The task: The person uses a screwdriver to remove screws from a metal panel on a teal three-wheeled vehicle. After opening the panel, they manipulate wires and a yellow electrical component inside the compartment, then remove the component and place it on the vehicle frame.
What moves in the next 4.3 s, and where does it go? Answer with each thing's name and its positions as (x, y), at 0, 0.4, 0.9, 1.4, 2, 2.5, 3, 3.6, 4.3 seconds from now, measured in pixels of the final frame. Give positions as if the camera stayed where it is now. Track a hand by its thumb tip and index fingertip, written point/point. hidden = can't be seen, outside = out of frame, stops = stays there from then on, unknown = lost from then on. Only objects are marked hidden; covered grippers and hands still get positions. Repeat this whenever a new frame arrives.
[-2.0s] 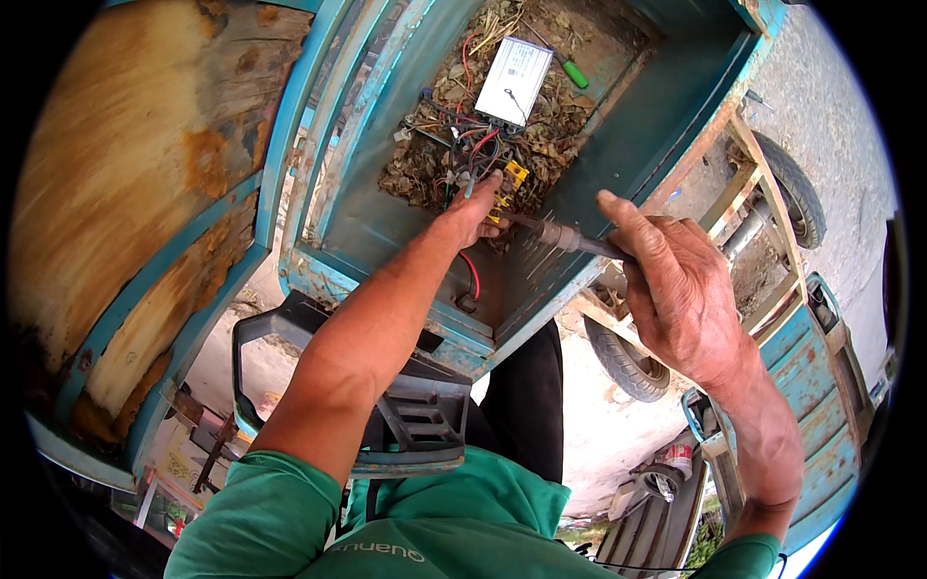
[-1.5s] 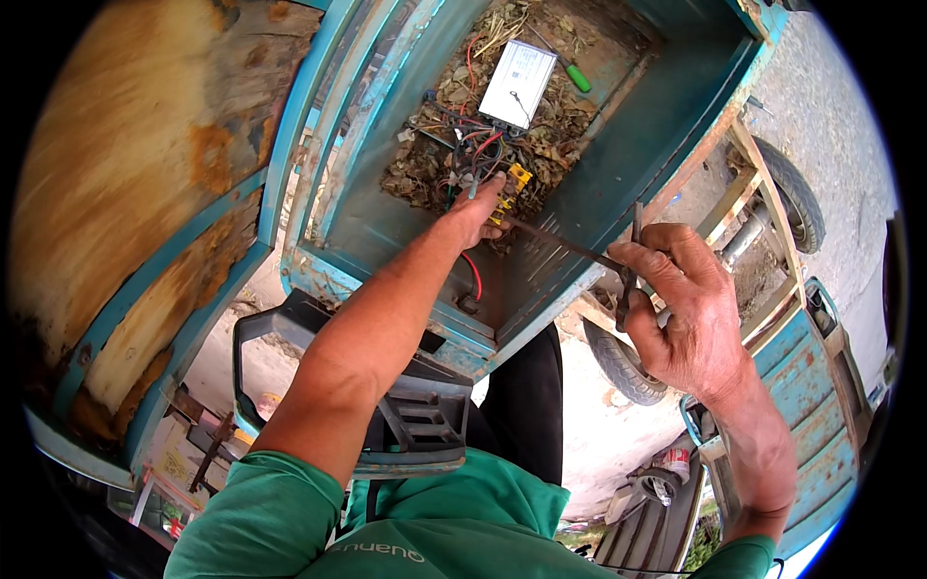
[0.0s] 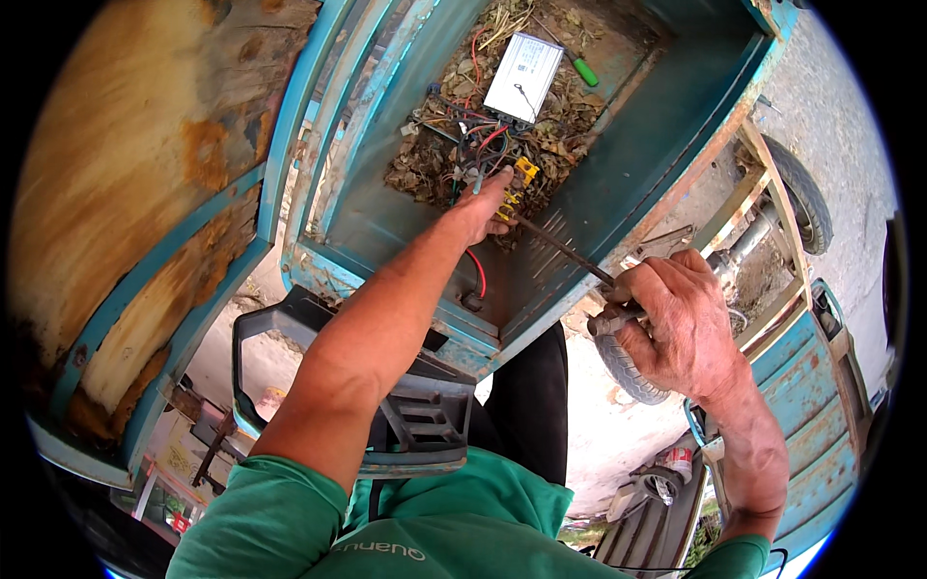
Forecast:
metal T-handle socket wrench: (577, 258) (600, 234) (595, 216) (599, 212) (585, 216) (599, 191) (590, 189) (597, 185) (581, 209)
right hand: (636, 319)/(629, 294) (659, 269)/(655, 254) (649, 234)/(648, 231) (650, 231)/(645, 231) (627, 234)/(617, 225) (675, 227)/(655, 189) (666, 243)/(637, 172) (675, 209)/(651, 173) (651, 251)/(634, 224)

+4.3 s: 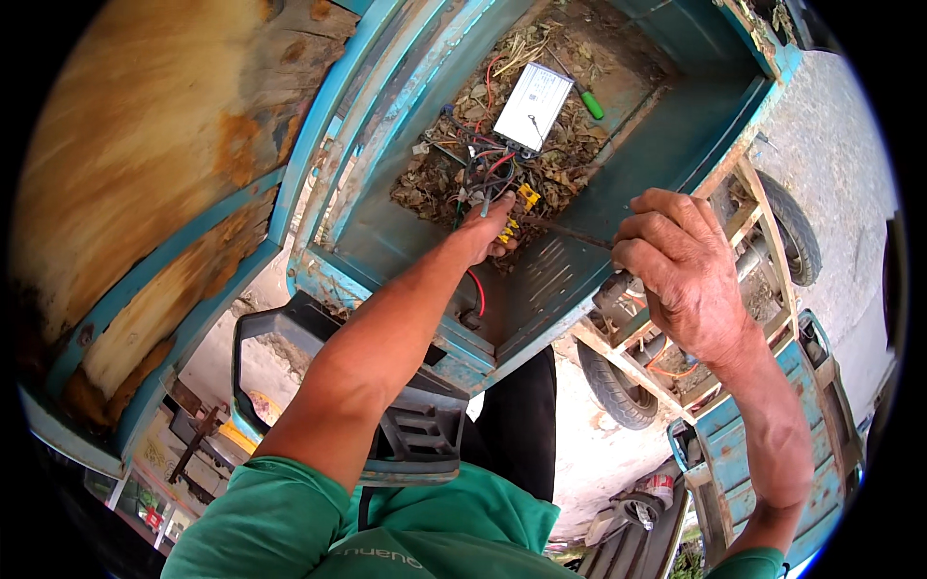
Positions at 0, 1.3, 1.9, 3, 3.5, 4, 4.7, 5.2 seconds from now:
metal T-handle socket wrench: (582, 237) (595, 246) (601, 241) (564, 252) (588, 259) (562, 243) (616, 163) (622, 182)
yellow terminal block with wires: (514, 219) (509, 220) (510, 222) (503, 220) (508, 222) (516, 223) (498, 217) (491, 213)
left hand: (509, 195)/(506, 205) (507, 195)/(504, 208) (508, 195)/(503, 208) (504, 194)/(500, 208) (507, 197)/(502, 210) (513, 197)/(510, 209) (499, 233)/(480, 224) (471, 222)/(454, 200)
right hand: (644, 279)/(630, 253) (671, 273)/(658, 228) (654, 263)/(683, 238) (624, 310)/(614, 276) (623, 309)/(632, 287) (614, 276)/(597, 259) (721, 248)/(716, 209) (749, 263)/(745, 226)

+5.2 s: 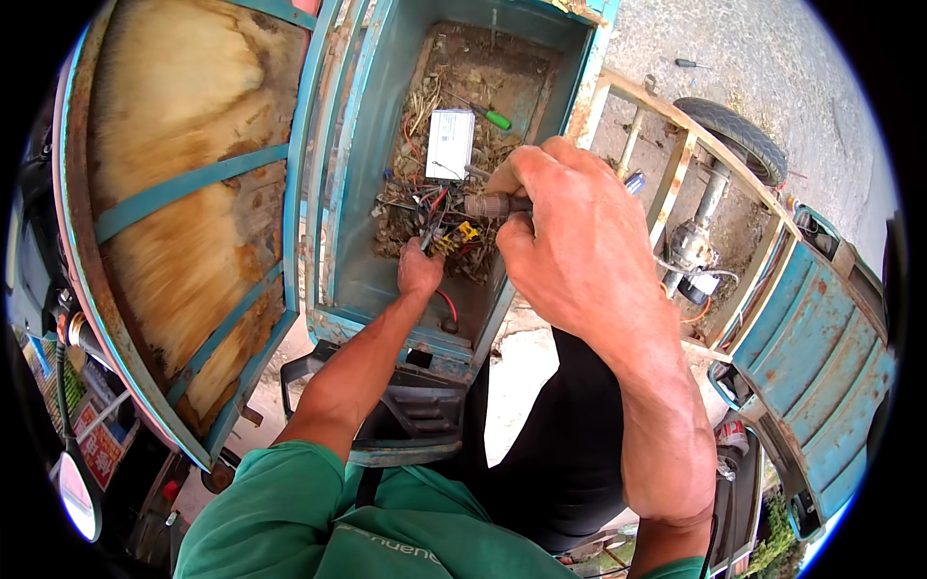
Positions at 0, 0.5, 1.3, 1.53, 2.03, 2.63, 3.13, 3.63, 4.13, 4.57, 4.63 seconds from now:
metal T-handle socket wrench: (492, 188) (487, 187) (488, 201) (470, 183) (467, 179) (462, 116) (466, 78) (482, 83) stops
yellow terminal block with wires: (452, 239) (457, 241) (458, 234) (464, 237) (456, 240) (467, 241) stops
left hand: (438, 252)/(421, 239) (449, 256)/(449, 247) (450, 248)/(451, 244) (460, 247)/(457, 243) (440, 252)/(426, 241) (451, 231)/(450, 235) (454, 229)/(463, 237) stops
right hand: (537, 214)/(527, 190) (527, 206)/(523, 181) (522, 217)/(519, 192) (496, 213)/(493, 187) (480, 203)/(479, 178) (465, 111)/(470, 93) (457, 105)/(464, 75) (463, 237)/(483, 239) stops

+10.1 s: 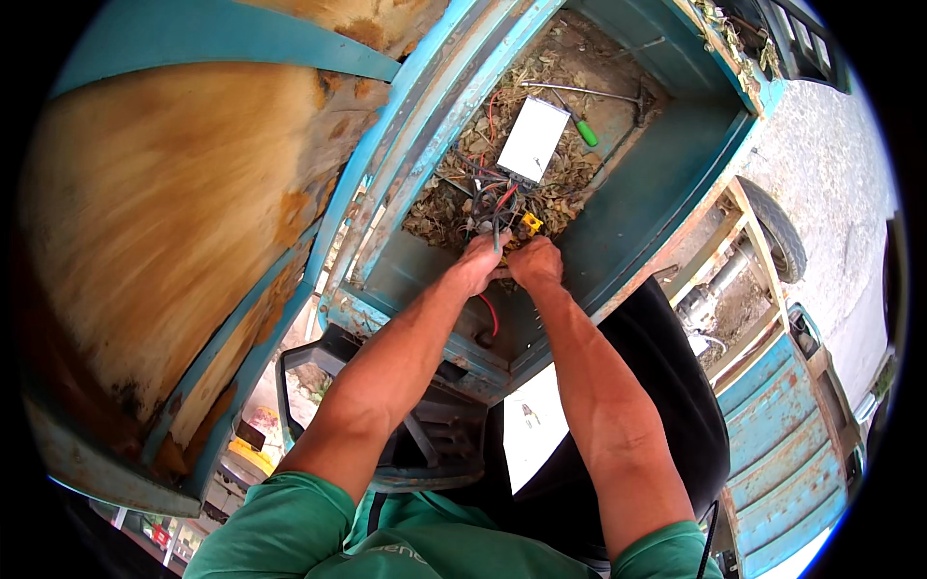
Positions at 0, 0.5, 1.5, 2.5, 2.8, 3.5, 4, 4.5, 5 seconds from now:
right hand: (514, 248)/(528, 251) (511, 247)/(528, 253) (505, 248)/(525, 253) (505, 252)/(523, 254) (505, 248)/(523, 252) (503, 248)/(525, 252) (503, 245)/(524, 248) (508, 245)/(524, 252) (530, 215)/(527, 227)

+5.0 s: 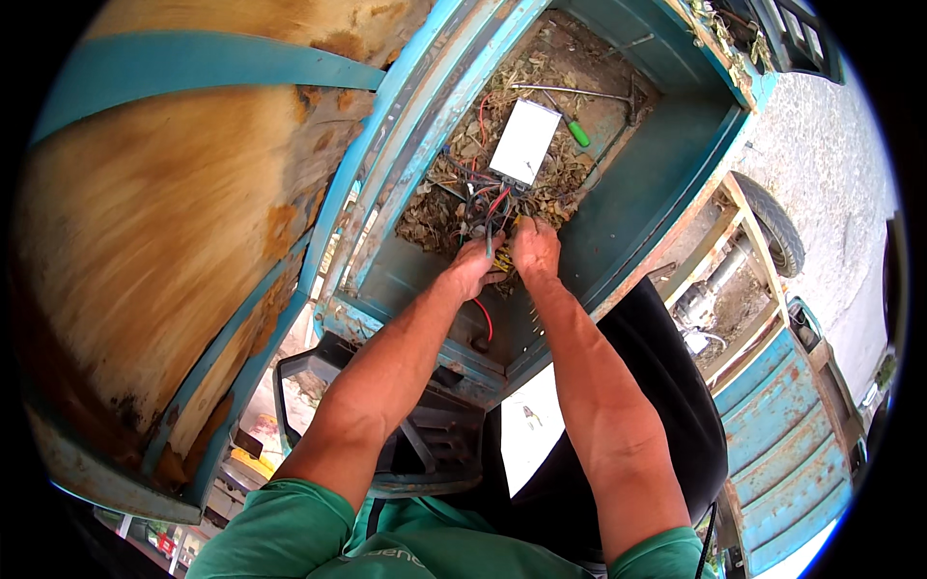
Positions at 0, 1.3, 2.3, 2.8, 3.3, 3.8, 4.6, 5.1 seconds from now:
right hand: (523, 218)/(521, 230) (498, 262)/(519, 266) (506, 261)/(517, 266) (501, 260)/(515, 268) (502, 263)/(517, 264) (495, 261)/(517, 265) stops

